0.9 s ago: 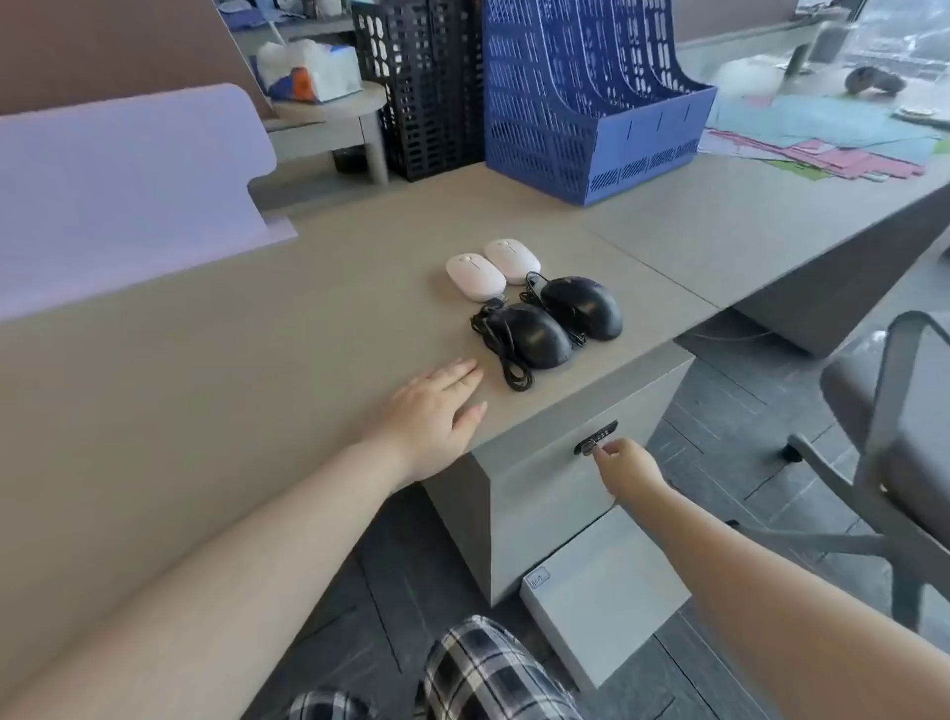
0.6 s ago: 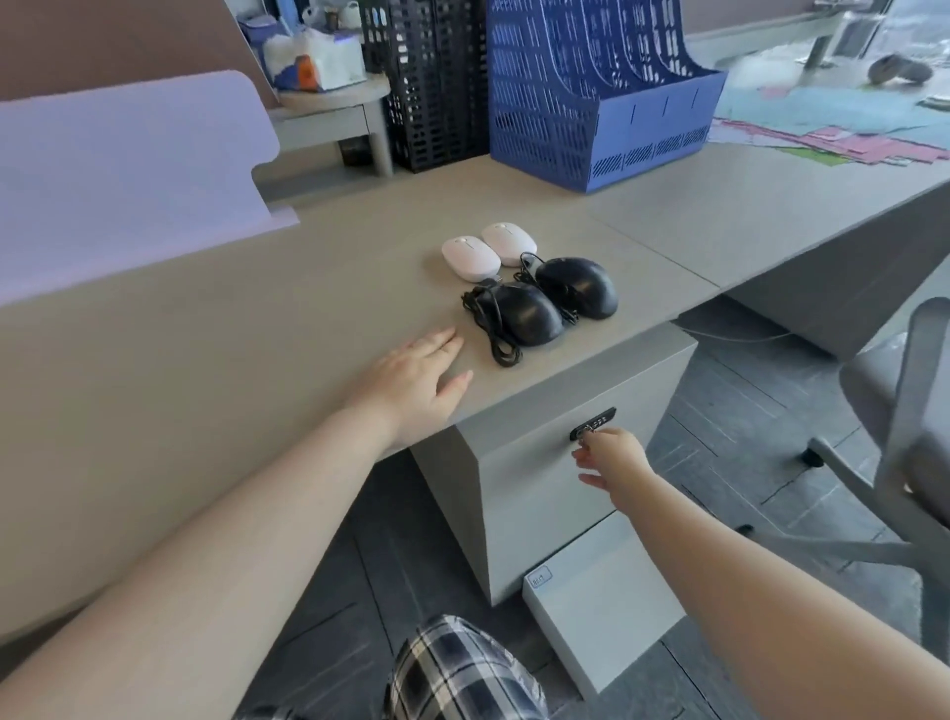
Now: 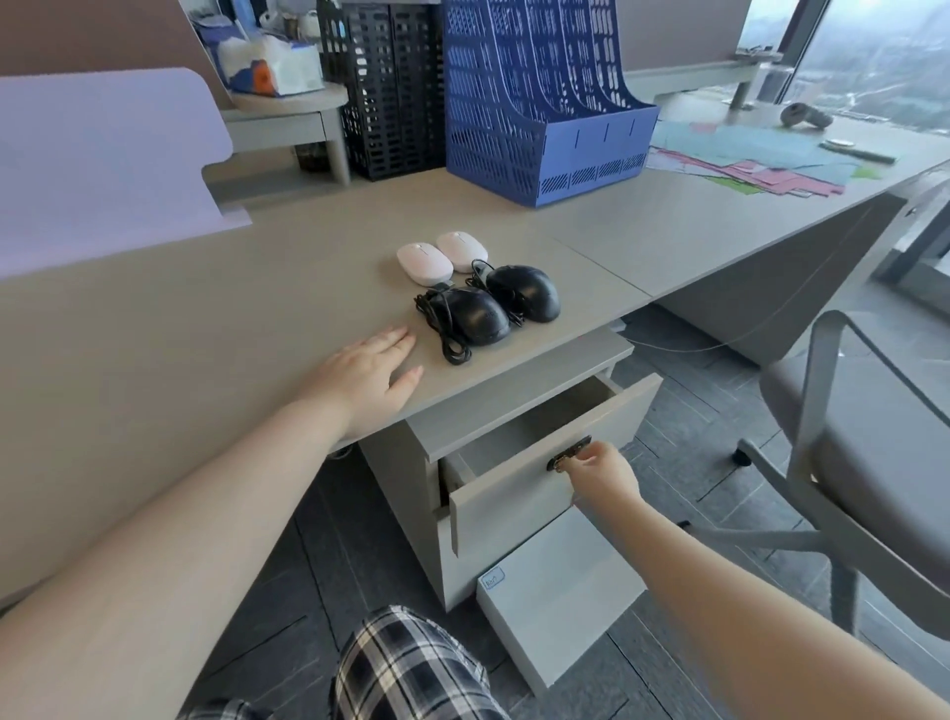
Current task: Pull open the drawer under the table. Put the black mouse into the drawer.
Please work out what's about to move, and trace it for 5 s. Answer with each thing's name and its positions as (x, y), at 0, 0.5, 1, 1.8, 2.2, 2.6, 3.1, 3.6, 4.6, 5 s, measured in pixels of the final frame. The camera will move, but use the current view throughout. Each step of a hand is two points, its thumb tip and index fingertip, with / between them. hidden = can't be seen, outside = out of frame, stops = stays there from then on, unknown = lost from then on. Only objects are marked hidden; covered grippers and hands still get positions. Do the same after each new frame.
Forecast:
grey cabinet drawer: (546, 456) (545, 461) (577, 513) (589, 522) stops
black wired mouse: (471, 315) (471, 315) (471, 315) (471, 315) (478, 309) (493, 313) (530, 333) (601, 434) (535, 467) (539, 463)
black wired mouse: (524, 292) (524, 292) (524, 292) (524, 292) (515, 281) (526, 289) (572, 304) (631, 415) (556, 438) (563, 437)
left hand: (416, 364)/(411, 329) (409, 366)/(403, 333) (407, 373)/(400, 341) (485, 340)/(437, 282) (512, 337)/(460, 270) (523, 343)/(495, 289) (566, 364)/(527, 302) (646, 472)/(592, 395) (560, 493)/(519, 426) (566, 485)/(524, 419)
right hand: (568, 462)/(573, 462) (542, 443)/(552, 470) (617, 512)/(636, 526) (551, 336)/(558, 357) (507, 291)/(531, 252) (521, 299)/(546, 258) (571, 316)/(597, 277) (636, 422)/(647, 390) (551, 456)/(566, 415) (565, 439)/(582, 411)

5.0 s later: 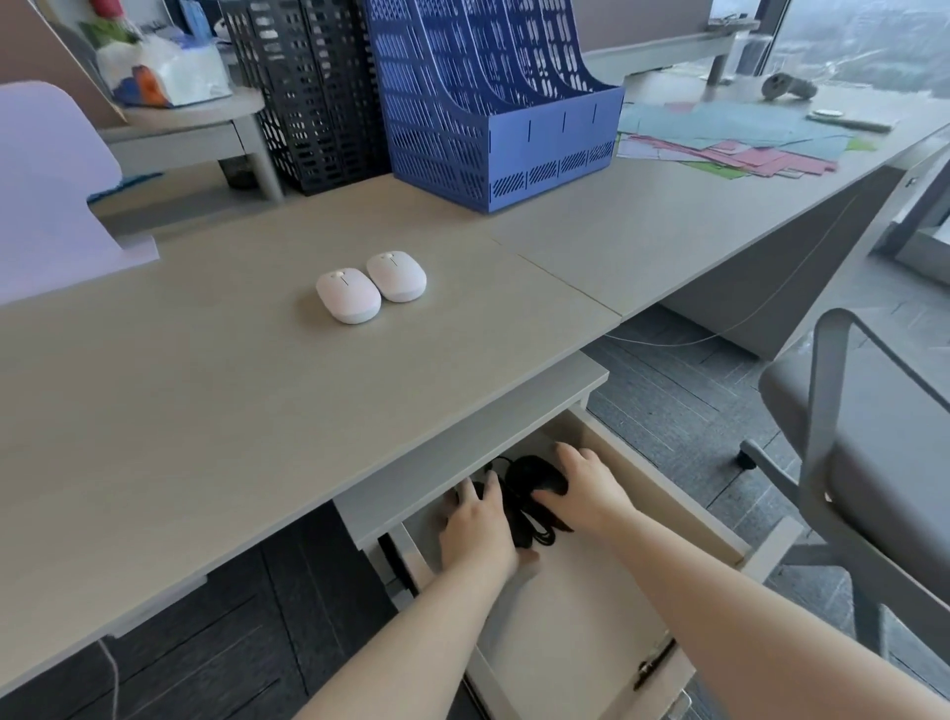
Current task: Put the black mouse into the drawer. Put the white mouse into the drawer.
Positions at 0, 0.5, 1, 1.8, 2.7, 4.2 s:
white wireless mouse: (349, 295) (349, 295) (349, 295) (370, 304) (562, 521) (561, 601)
white wireless mouse: (396, 276) (396, 276) (396, 276) (405, 278) (614, 488) (607, 587)
left hand: (538, 547)/(487, 467) (539, 426)/(521, 425) (389, 307)/(335, 276) (406, 325)/(342, 274) (615, 565)/(516, 447) (606, 666)/(518, 540)
right hand: (536, 489)/(556, 450) (549, 408)/(560, 430) (428, 293)/(448, 269) (395, 297)/(425, 271) (599, 504)/(613, 469) (581, 572)/(609, 548)

